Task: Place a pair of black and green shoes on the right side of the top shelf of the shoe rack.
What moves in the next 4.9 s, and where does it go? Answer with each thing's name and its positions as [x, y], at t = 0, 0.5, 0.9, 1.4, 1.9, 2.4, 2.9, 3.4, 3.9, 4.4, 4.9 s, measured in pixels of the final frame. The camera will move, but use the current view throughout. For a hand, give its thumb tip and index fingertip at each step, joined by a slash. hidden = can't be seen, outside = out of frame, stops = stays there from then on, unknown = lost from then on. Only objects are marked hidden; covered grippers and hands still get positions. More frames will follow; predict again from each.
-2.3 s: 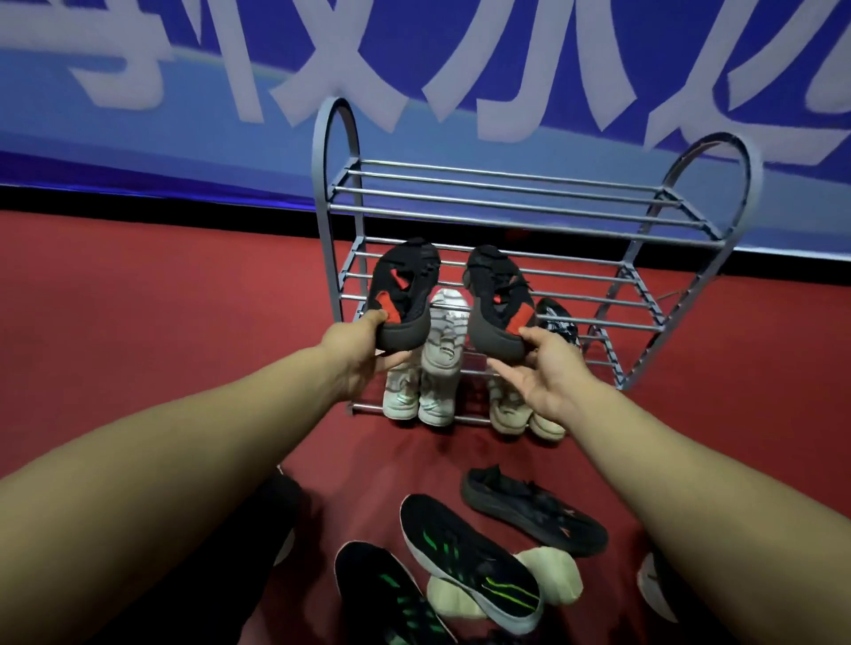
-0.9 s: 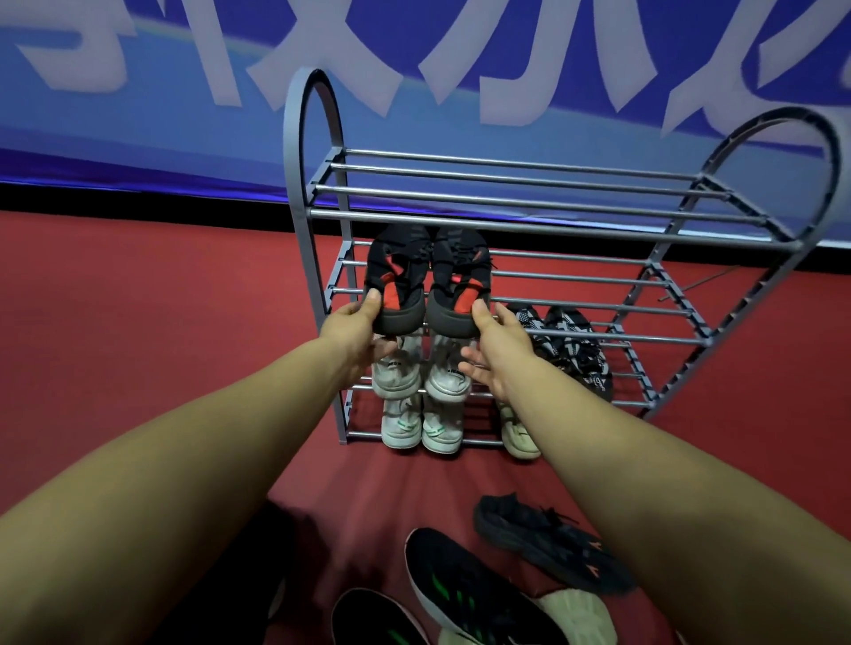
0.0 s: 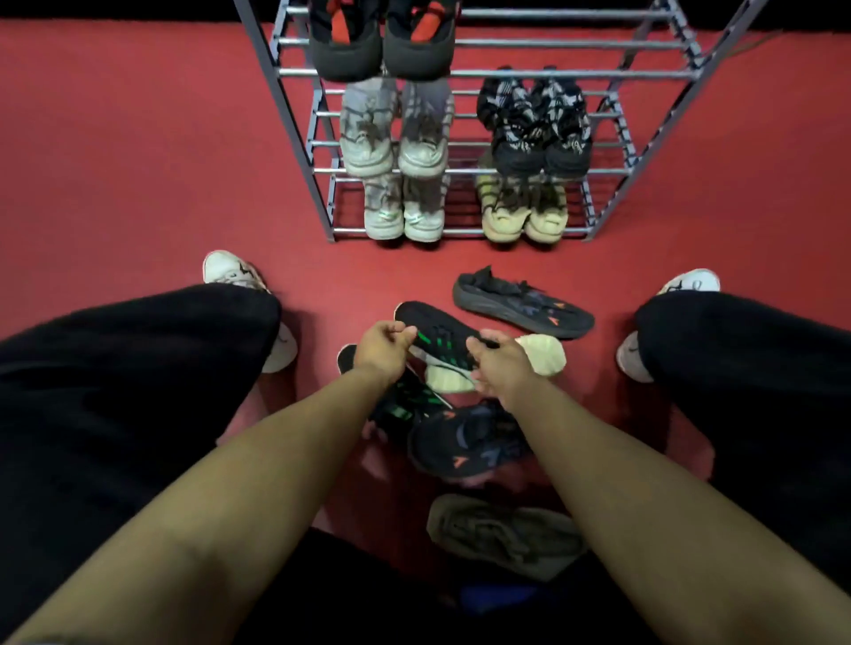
black and green shoe: [399, 395] [399, 395] [393, 398] [385, 335] [418, 335] [453, 348] [445, 348] [452, 335] [410, 286] [459, 215] [583, 109]
black and green shoe: [444, 338] [444, 338] [458, 346] [456, 340] [439, 293] [540, 304] [534, 320] [527, 310] [488, 266] [556, 166] [669, 16]
left hand: [413, 332]/[404, 335] [396, 382]/[356, 390] [394, 384]/[390, 397] [362, 326]/[367, 330] [393, 280]/[406, 276] [467, 360]/[472, 370] [490, 359]/[483, 374] [478, 355]/[459, 355] [389, 333]/[395, 315] [425, 262]/[441, 234] [533, 179]/[545, 150]
right hand: [469, 340]/[477, 334] [501, 363]/[529, 354] [504, 366]/[522, 369] [489, 358]/[507, 342] [483, 337]/[473, 316] [556, 347]/[563, 325] [535, 360]/[542, 359] [531, 352]/[536, 349] [507, 334]/[509, 311] [595, 254]/[585, 219] [680, 83]/[677, 83]

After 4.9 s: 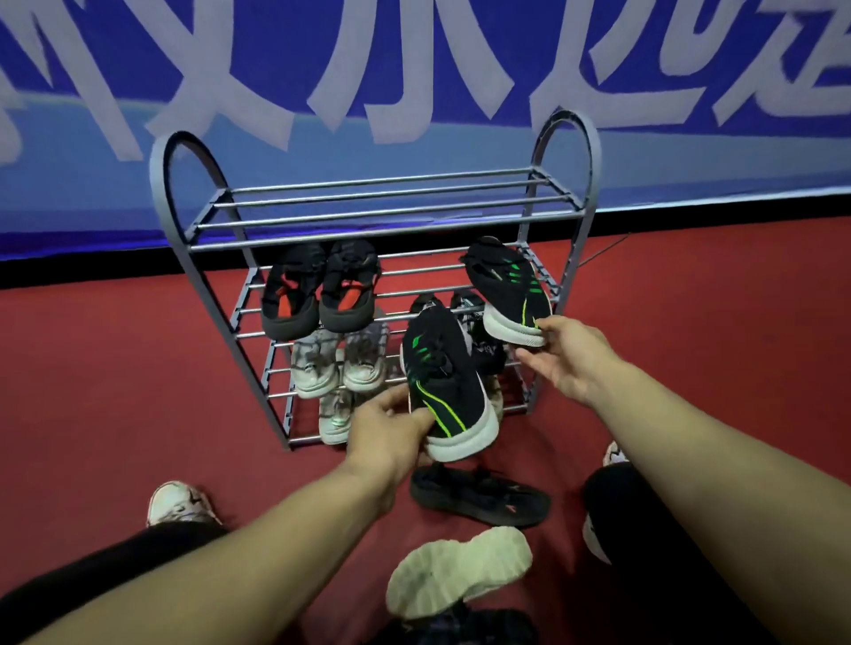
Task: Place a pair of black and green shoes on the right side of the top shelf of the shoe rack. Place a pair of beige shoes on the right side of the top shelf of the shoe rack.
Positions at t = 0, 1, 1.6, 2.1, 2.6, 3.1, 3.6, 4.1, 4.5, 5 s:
black and green shoe: [445, 380] [436, 277] [441, 291] stops
black and green shoe: [508, 290] [491, 272] [495, 286] stops
beige sneaker: [459, 572] [459, 572] [459, 572] [459, 572] [460, 566] [432, 547] [367, 554] [350, 556] [348, 545] [300, 520]
beige sneaker: outside outside outside outside outside outside outside outside outside [416, 563]
left hand: [431, 417]/[437, 392] [432, 292]/[419, 282] [413, 376]/[419, 371] [408, 560]/[416, 551] [416, 579]/[410, 575] [392, 545]/[396, 565] [365, 569]/[368, 558] [355, 585]/[330, 558] [350, 569]/[328, 545] [309, 545]/[285, 527]
right hand: [530, 327]/[528, 327] [514, 297]/[508, 293] [488, 358]/[509, 342] [479, 568]/[496, 550] [493, 539]/[520, 549] [467, 532]/[472, 511] [382, 630]/[374, 575] outside outside [449, 561]/[491, 542]

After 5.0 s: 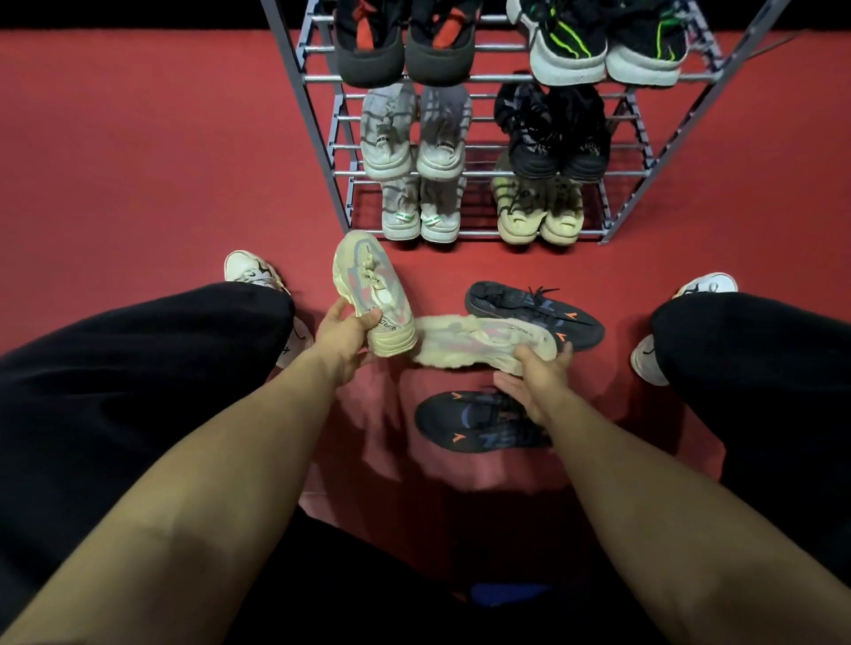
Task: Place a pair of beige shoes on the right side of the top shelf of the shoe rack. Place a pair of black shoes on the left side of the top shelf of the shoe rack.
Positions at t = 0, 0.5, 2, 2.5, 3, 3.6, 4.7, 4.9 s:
beige sneaker: [374, 293] [399, 311] outside outside outside outside stops
beige sneaker: [483, 343] [467, 355] outside outside outside outside stops
black shoe with orange marks: [484, 422] [484, 422] [484, 422] [484, 422] [484, 422] [484, 422] [496, 388] [495, 388]
left hand: [383, 313]/[358, 297] [405, 327]/[372, 327] outside outside outside [504, 193]/[513, 185] [474, 349]/[475, 348] [472, 295]/[484, 292]
right hand: [512, 349]/[551, 343] [486, 353]/[482, 370] outside outside outside [564, 194]/[569, 195] [499, 356]/[506, 366] [524, 382]/[519, 379]

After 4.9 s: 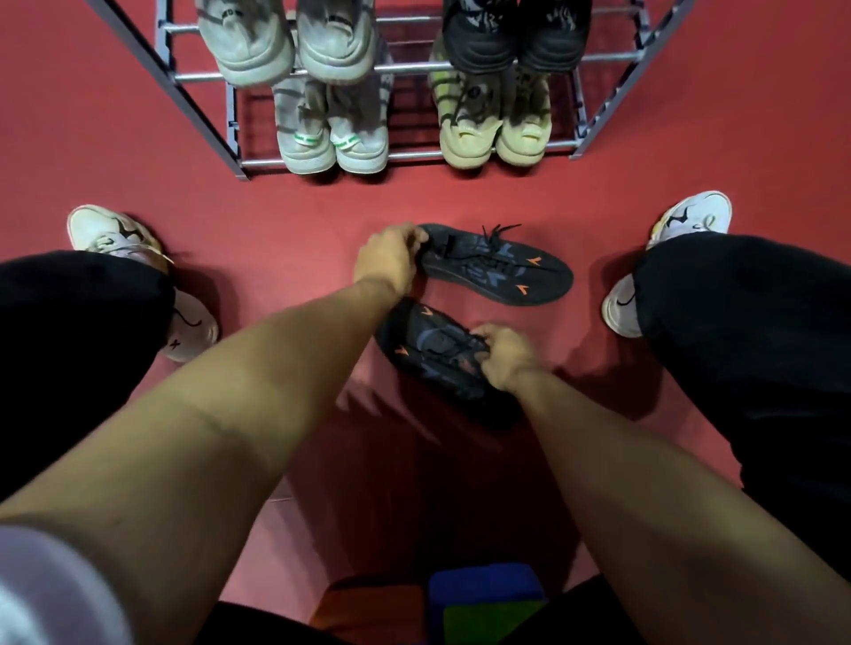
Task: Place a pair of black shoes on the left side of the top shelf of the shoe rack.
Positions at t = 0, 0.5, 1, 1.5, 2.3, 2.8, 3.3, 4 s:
black shoe with orange marks: [492, 265] [493, 263] [422, 299] [419, 298] [415, 299] [413, 272] [439, 88] hidden
black shoe with orange marks: [445, 359] [455, 345] [488, 279] [345, 322] [335, 319] [307, 301] hidden hidden
left hand: [407, 252]/[423, 246] [432, 230]/[428, 217] [391, 330]/[382, 302] [338, 342]/[345, 364] [344, 370]/[343, 356] [330, 310]/[334, 308] [99, 303]/[143, 284] unknown
right hand: [479, 353]/[473, 348] [491, 356]/[487, 355] [525, 306]/[515, 300] [387, 315]/[375, 319] [388, 373]/[404, 366] [421, 297]/[427, 298] [529, 267]/[536, 206] unknown

